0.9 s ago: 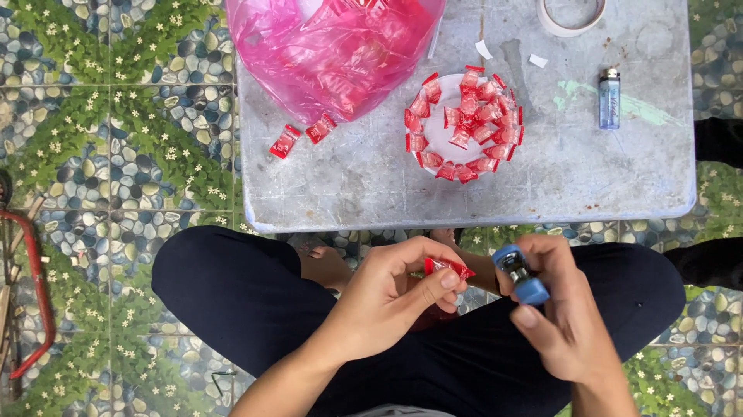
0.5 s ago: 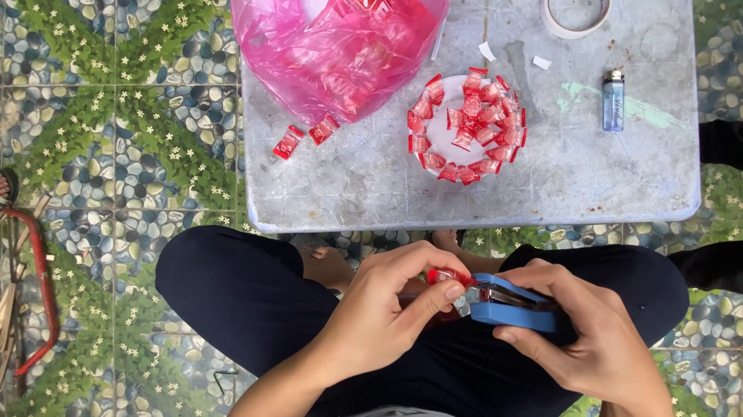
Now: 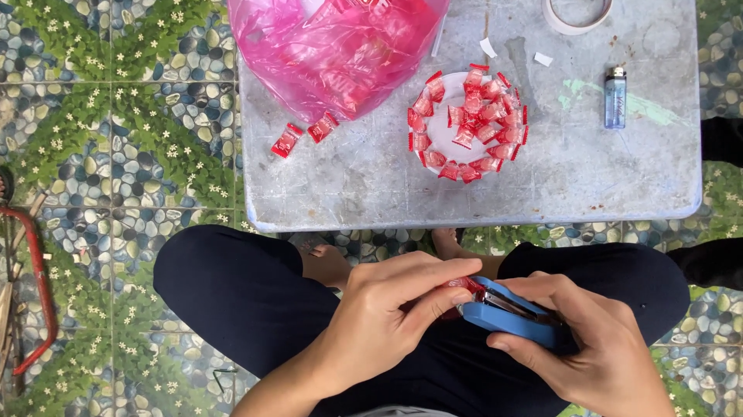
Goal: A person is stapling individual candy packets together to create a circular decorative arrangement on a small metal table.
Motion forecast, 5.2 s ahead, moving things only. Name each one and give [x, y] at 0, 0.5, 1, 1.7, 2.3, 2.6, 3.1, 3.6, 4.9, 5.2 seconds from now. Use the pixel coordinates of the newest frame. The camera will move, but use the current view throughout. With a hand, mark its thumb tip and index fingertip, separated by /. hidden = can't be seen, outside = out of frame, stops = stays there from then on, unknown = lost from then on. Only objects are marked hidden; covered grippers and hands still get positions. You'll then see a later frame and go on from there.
blue stapler: [514, 314] [518, 315] [517, 321] [510, 316] [490, 311] [477, 317] [501, 301] [519, 261] [700, 288] [678, 286]
red candy packet: [462, 286] [471, 289] [480, 296] [478, 292] [448, 285] [453, 281] [461, 274] [444, 244] [468, 48] hidden
left hand: [464, 292]/[477, 263] [458, 296]/[471, 273] [457, 298]/[481, 275] [450, 291]/[481, 277] [439, 319]/[473, 275] [429, 270]/[448, 288] [457, 285]/[472, 260] [434, 249]/[438, 234] [463, 43]/[465, 56] [427, 56]/[449, 62]
right hand: [492, 344]/[497, 288] [495, 342]/[502, 289] [494, 349]/[503, 291] [493, 341]/[499, 286] [471, 332]/[481, 289] [450, 326]/[466, 291] [477, 321]/[498, 278] [517, 293]/[521, 242] [675, 269]/[674, 266] [690, 262]/[686, 257]

